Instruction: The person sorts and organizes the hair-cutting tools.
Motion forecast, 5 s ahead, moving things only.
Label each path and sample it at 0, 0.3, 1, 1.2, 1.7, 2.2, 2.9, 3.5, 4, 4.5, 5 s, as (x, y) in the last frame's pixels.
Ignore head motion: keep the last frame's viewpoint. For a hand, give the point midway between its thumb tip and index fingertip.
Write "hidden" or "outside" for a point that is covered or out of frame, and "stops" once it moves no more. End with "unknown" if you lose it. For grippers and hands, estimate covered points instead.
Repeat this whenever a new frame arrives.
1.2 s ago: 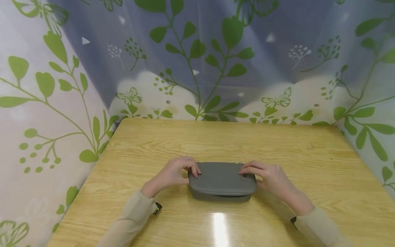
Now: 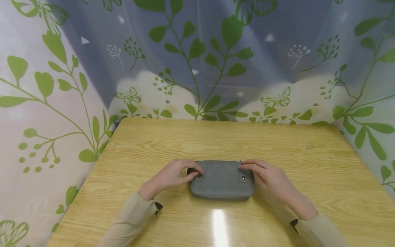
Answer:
left hand: (201, 171) (222, 173) (229, 181) (229, 180) (229, 178) stops
right hand: (244, 167) (241, 157) (240, 160) (240, 160) (244, 162) (248, 164) (251, 167) (252, 172) (254, 179) (255, 185) (255, 190)

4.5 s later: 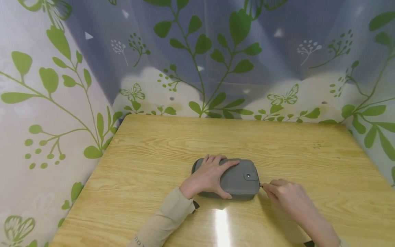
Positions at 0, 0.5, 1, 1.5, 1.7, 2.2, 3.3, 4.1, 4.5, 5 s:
right hand: (261, 185) (261, 189) (256, 195) (249, 199) (249, 201) (246, 200) (232, 197) (236, 191) (235, 189) (231, 189)

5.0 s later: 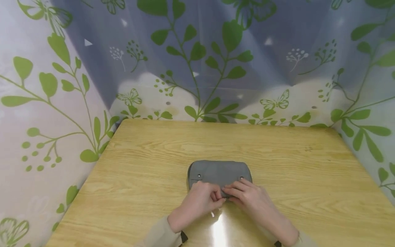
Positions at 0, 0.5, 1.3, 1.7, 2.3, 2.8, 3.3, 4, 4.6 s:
left hand: (221, 197) (215, 198) (200, 198) (195, 196) (189, 189) (190, 190) (189, 187) (186, 180) (186, 177)
right hand: (225, 190) (225, 191) (224, 192) (224, 192) (219, 190) (197, 190) stops

